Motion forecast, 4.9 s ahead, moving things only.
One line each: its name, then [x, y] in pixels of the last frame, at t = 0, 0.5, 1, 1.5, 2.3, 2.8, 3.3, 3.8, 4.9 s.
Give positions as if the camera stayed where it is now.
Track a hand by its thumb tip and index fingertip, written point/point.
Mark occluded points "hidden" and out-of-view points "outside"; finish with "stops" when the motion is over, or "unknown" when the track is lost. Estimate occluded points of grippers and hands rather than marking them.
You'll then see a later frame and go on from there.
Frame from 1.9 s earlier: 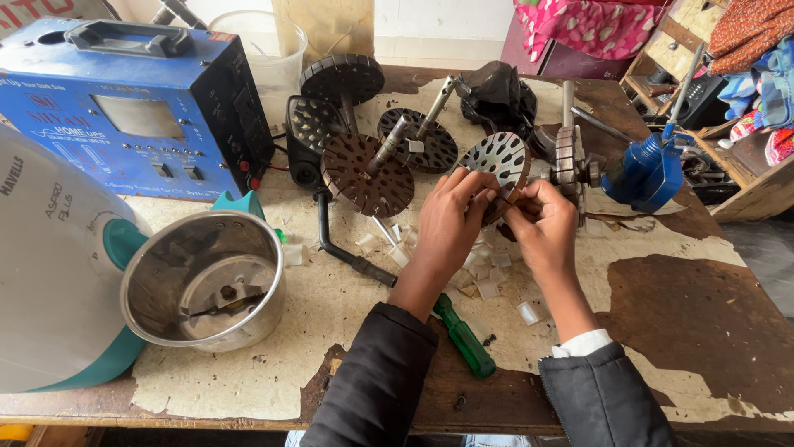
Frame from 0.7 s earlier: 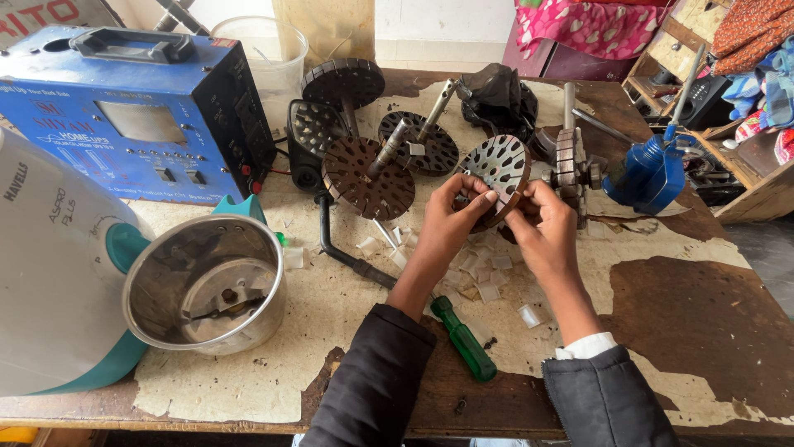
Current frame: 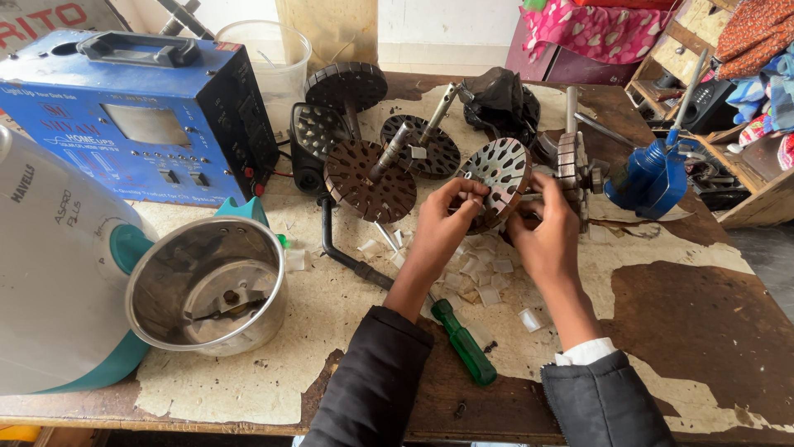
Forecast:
left hand: [476, 199]/[485, 192] [478, 198]/[473, 193] [476, 203]/[486, 190] [470, 202]/[483, 200] [470, 205]/[479, 199] [475, 209]/[481, 201] [482, 203]/[488, 201] [486, 218]/[489, 206] [481, 214]/[478, 209]
right hand: [511, 212]/[526, 180] [496, 218]/[492, 198] [503, 212]/[497, 204] [494, 221]/[498, 195] [499, 221]/[498, 210] [500, 218]/[499, 205] [502, 226]/[502, 210] [499, 225]/[508, 219] [501, 223]/[522, 236]

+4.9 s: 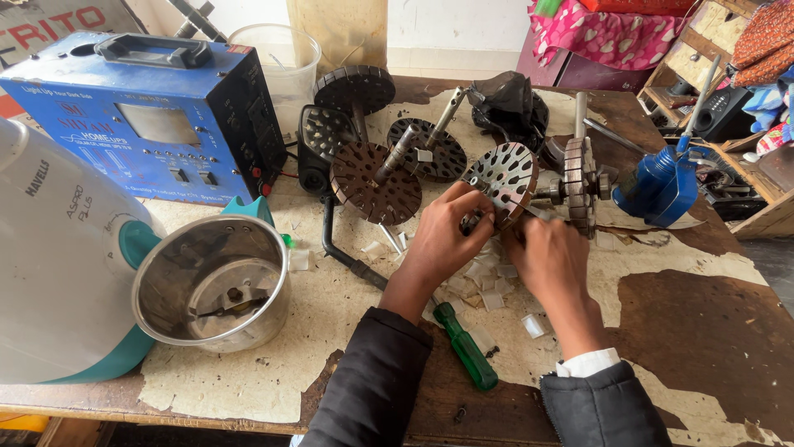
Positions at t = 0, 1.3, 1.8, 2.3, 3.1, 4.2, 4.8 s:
left hand: [487, 219]/[484, 213] [473, 208]/[467, 216] [487, 196]/[487, 187] [492, 196]/[494, 192] [482, 187]/[494, 186] [491, 200]/[499, 191] [497, 197]/[497, 187]
right hand: [508, 229]/[528, 242] [500, 229]/[492, 216] [503, 218]/[497, 209] [507, 216]/[509, 218] [502, 223]/[519, 202] [509, 218]/[504, 204] [514, 210]/[506, 197]

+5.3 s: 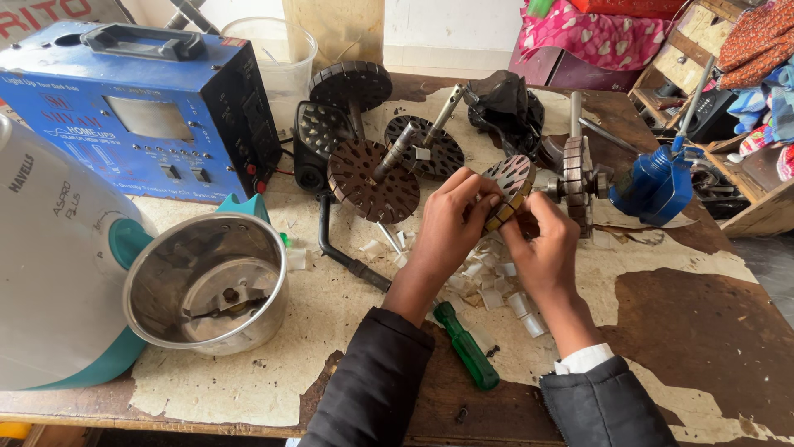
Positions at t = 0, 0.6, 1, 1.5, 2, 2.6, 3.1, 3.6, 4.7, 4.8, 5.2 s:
silver-faced slotted stator with shaft: [505, 191] [514, 181] [508, 186] [505, 191] [509, 193] [506, 194] [503, 196] [506, 185] [472, 175] [481, 174] [488, 177]
left hand: [492, 198]/[494, 191] [495, 197]/[510, 172] [479, 189]/[495, 184] [486, 211]/[499, 197] [500, 204]/[505, 190] [499, 204]/[497, 201] [493, 207]/[493, 203] [498, 216]/[505, 173] [437, 187]/[425, 172] [467, 186]/[459, 185] [496, 256]/[496, 223]
right hand: [503, 212]/[515, 219] [499, 215]/[514, 196] [508, 209]/[518, 197] [506, 213]/[508, 197] [509, 217]/[516, 209] [505, 220]/[515, 222] [508, 221]/[514, 227] [544, 218]/[533, 194] [543, 208]/[606, 180] [536, 207]/[584, 183] [562, 199]/[592, 185]

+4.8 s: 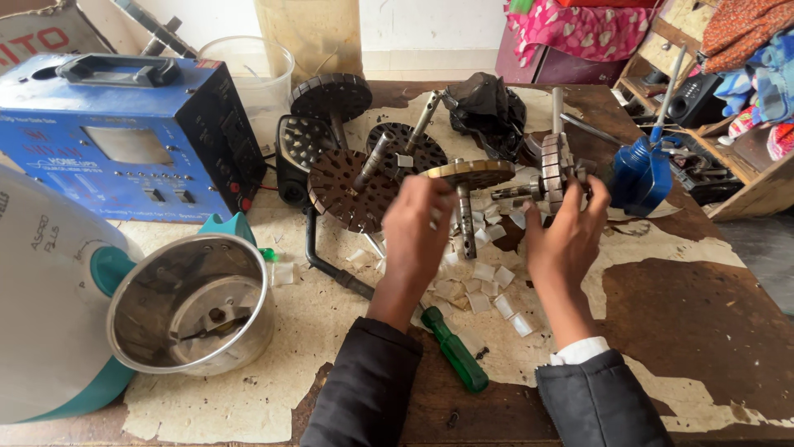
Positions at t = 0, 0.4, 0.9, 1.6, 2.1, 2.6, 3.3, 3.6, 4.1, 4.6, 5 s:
silver-faced slotted stator with shaft: [468, 175] [476, 178] [440, 167] [431, 164] stops
dark stator with bearing and white inserts: [558, 176] [563, 175] [586, 199] [526, 207] [520, 215] [521, 219] [523, 216] [513, 208] [507, 210] stops
left hand: [455, 188]/[447, 187] [489, 255]/[487, 223] [429, 224]/[446, 190] [492, 212]/[478, 204] [477, 196]/[471, 198] [491, 207]/[475, 208] [493, 214]/[486, 181] [483, 209]/[473, 180] [496, 216]/[474, 182] [490, 211]/[475, 182] [486, 204]/[470, 179]
right hand: [526, 204]/[572, 177] [551, 193]/[580, 178] [628, 189]/[619, 196] [592, 174]/[561, 166] [590, 172]/[556, 169] [589, 177]/[560, 181] [616, 177]/[572, 185] [520, 196]/[542, 169] [510, 197]/[535, 175] [527, 208]/[532, 174] [525, 202]/[528, 164]

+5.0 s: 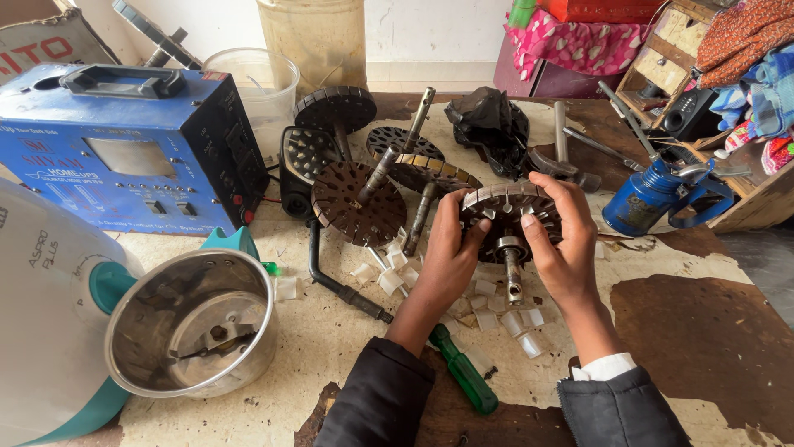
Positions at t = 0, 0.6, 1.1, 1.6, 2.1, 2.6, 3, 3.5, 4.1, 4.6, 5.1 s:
left hand: [489, 217]/[473, 192] [487, 217]/[476, 198] [487, 215]/[475, 197] [495, 217]/[480, 205] [501, 223]/[490, 204] [501, 225]/[493, 203] [498, 221]/[488, 206] stops
right hand: [529, 216]/[532, 178] [516, 213]/[532, 180] [516, 213]/[535, 177] [505, 213]/[530, 176] [507, 217]/[535, 185] [506, 220]/[533, 181] stops

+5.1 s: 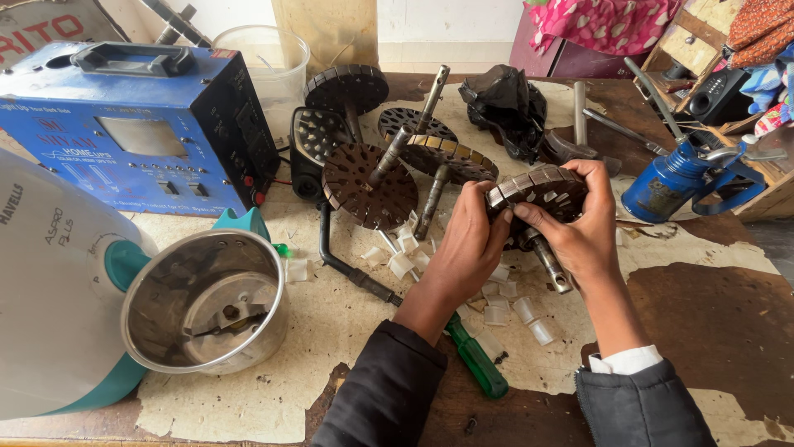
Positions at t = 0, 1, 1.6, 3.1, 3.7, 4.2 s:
dark stator with bearing and white inserts: [535, 205] [532, 205] [531, 206] [512, 214] stops
right hand: [515, 206]/[558, 169] [525, 213]/[550, 165] [542, 203]/[551, 168] [524, 212]/[518, 170] [523, 209]/[520, 169] [521, 213]/[517, 177]

